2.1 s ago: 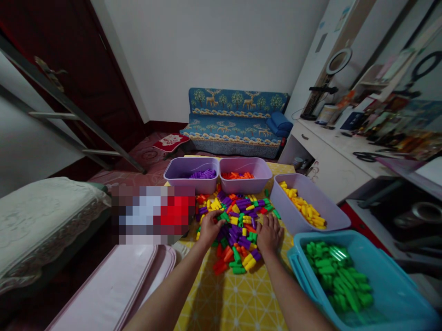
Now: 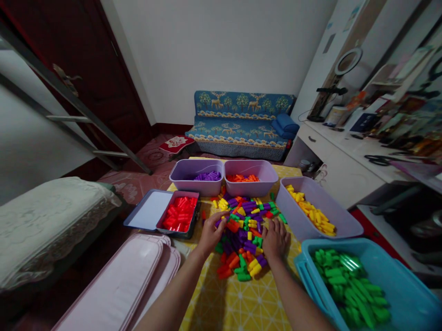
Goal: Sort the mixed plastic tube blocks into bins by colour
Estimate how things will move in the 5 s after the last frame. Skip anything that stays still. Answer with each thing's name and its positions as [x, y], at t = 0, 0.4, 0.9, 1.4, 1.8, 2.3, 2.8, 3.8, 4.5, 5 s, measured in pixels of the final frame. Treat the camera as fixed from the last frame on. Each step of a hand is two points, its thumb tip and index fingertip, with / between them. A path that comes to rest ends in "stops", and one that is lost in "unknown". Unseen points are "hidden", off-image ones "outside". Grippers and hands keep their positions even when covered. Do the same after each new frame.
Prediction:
left hand: [224, 219]/[227, 213] [220, 222]/[216, 213] [213, 239]/[208, 226] [217, 214]/[215, 208] [211, 230]/[212, 215] [214, 227]/[213, 215] [214, 224]/[213, 216] stops
right hand: [267, 227]/[270, 220] [267, 227]/[270, 220] [267, 227]/[270, 220] [268, 229]/[269, 221] [267, 228]/[270, 221] [277, 227]/[274, 222] [258, 202]/[265, 202] [246, 205]/[244, 203] [248, 208]/[250, 204] unknown

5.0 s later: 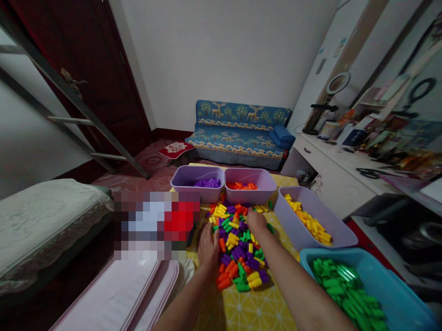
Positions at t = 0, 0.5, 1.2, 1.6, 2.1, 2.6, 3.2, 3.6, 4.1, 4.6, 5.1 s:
pile of mixed tube blocks: [237, 246] [237, 246] [236, 246] [235, 247] [237, 246] [239, 245] [239, 245] [240, 244] [238, 240] [235, 232] [237, 238]

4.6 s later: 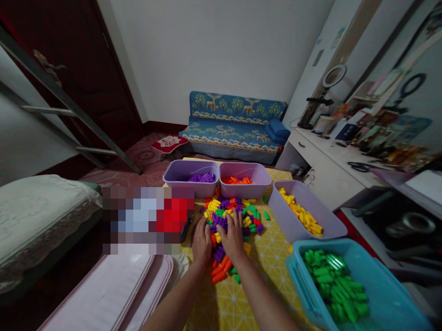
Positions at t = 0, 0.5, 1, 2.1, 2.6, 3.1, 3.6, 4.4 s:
left hand: [206, 226]/[207, 218] [217, 229]/[213, 215] [215, 228]/[211, 215] [214, 228]/[211, 216] [214, 228]/[210, 217] [213, 228]/[211, 217] [211, 227]/[211, 218] [232, 224]/[240, 214]
right hand: [219, 225]/[225, 212] [257, 232]/[250, 223] [261, 220]/[261, 221] [265, 223]/[264, 222] [260, 239]/[259, 231] [253, 235]/[254, 222] stops

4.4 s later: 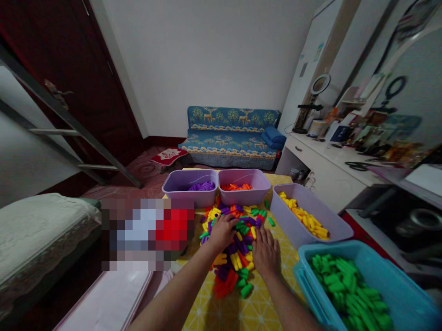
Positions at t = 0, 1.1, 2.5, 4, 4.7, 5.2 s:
purple tube block: hidden [218, 226] [206, 189] hidden hidden hidden
green tube block: hidden hidden hidden [219, 225] [323, 256] hidden
left hand: [233, 232]/[241, 221] [222, 219]/[218, 221] [204, 184]/[202, 183] [222, 226]/[220, 220] [323, 258]/[320, 248] [264, 242]/[270, 232]

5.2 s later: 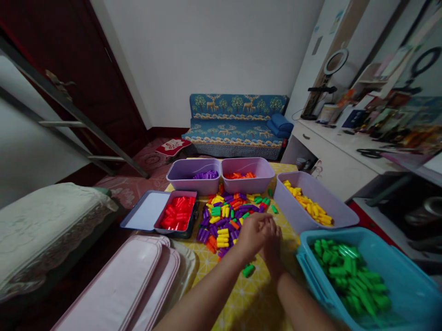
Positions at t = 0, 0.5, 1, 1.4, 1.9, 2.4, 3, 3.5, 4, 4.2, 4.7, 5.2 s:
pile of mixed tube blocks: [227, 225] [233, 230] [234, 230] [233, 230] [235, 218] [235, 223] [237, 223] [239, 227] [237, 230] stops
left hand: [266, 228]/[272, 219] [209, 238]/[213, 222] [212, 218]/[210, 209] [234, 269]/[216, 235] [239, 240]/[233, 219] [214, 211]/[209, 203] [219, 213]/[214, 208] [225, 215]/[226, 206] [218, 223]/[218, 216] [216, 220]/[219, 214] [212, 221]/[218, 214] [211, 224]/[218, 215]

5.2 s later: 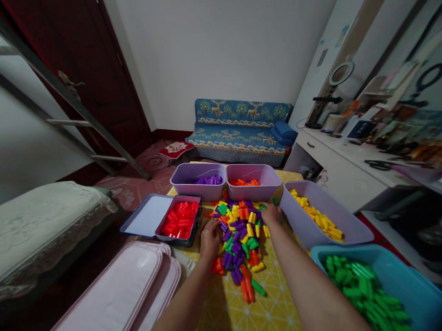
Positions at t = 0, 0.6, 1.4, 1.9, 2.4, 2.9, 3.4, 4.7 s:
green tube block: [266, 214] [265, 220] [269, 239] [268, 237] [261, 228] [309, 225] hidden hidden
yellow tube block: hidden hidden hidden hidden hidden [252, 222] [252, 222] [298, 206]
left hand: [215, 232]/[222, 222] [216, 230]/[222, 222] [217, 229]/[222, 224] [216, 230]/[222, 223] [216, 231]/[222, 223] [216, 231]/[222, 224] [216, 230]/[222, 223] [225, 228]/[226, 221]

